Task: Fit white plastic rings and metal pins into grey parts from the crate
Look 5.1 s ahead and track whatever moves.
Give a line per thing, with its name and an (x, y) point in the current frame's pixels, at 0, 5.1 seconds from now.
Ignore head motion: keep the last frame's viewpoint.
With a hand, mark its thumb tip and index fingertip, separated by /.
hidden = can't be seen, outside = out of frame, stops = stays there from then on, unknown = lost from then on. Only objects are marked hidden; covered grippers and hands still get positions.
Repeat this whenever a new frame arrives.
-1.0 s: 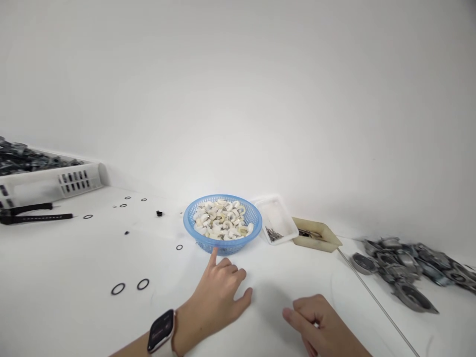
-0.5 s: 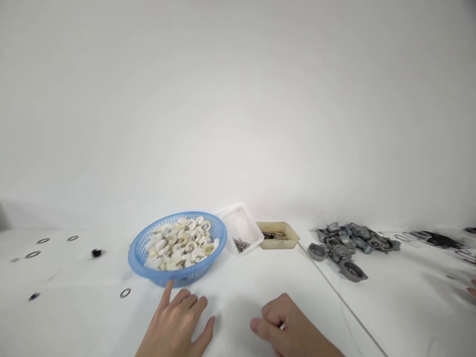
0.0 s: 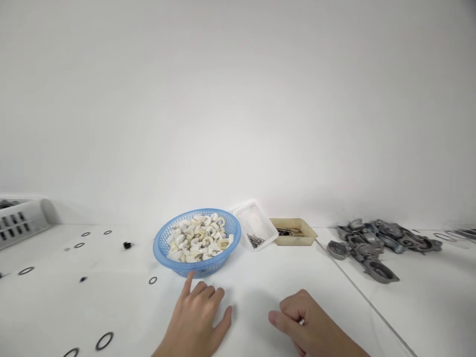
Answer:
left hand: (226, 300)/(223, 304) (85, 258)/(75, 238)

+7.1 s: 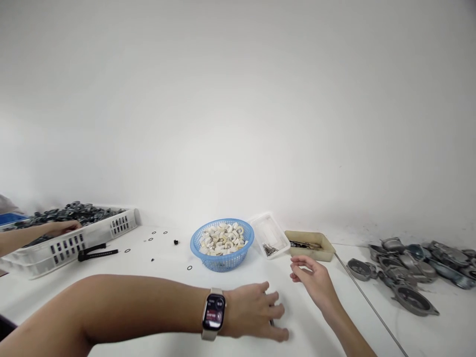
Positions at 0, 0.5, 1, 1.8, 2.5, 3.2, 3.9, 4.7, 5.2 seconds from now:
grey metal carburetor body: (271, 320) (260, 306) stops
white plastic ring float: hidden hidden hidden (252, 272) (255, 297) (256, 298) stops
left hand: (258, 320)/(288, 328) (222, 241)/(222, 235) (228, 243)/(229, 238) (252, 260)/(252, 276) (261, 305)/(262, 290) (259, 305)/(261, 300) (261, 307)/(265, 298) stops
right hand: (291, 264)/(291, 261) (288, 266)/(288, 264) (287, 267)/(286, 266) (288, 265)/(288, 265) (278, 273)/(278, 271) (266, 284)/(265, 279) stops

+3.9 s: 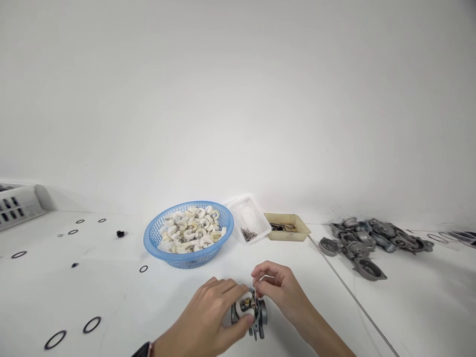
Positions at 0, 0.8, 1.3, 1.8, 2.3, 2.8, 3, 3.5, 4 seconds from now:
right hand: (255, 283)/(254, 279) (257, 284)/(252, 277) (257, 284)/(251, 276) (266, 292)/(252, 283) (263, 310)/(247, 284) (264, 308)/(246, 289) (264, 311)/(244, 289) (264, 312)/(244, 289) (268, 316)/(246, 294)

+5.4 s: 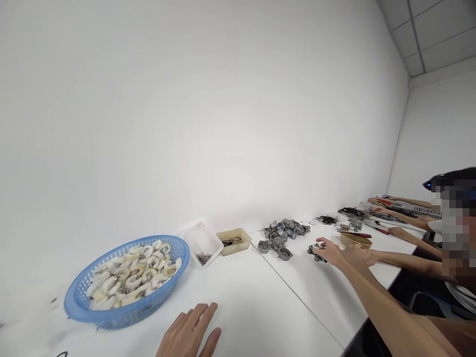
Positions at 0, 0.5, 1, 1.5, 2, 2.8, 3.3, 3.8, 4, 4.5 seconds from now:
right hand: (314, 242)/(316, 240) (306, 190)/(307, 184) (228, 279)/(241, 290) (233, 279)/(249, 286) (231, 300)/(245, 306) (232, 292)/(246, 297) (232, 293)/(245, 294) (231, 293)/(245, 296) stops

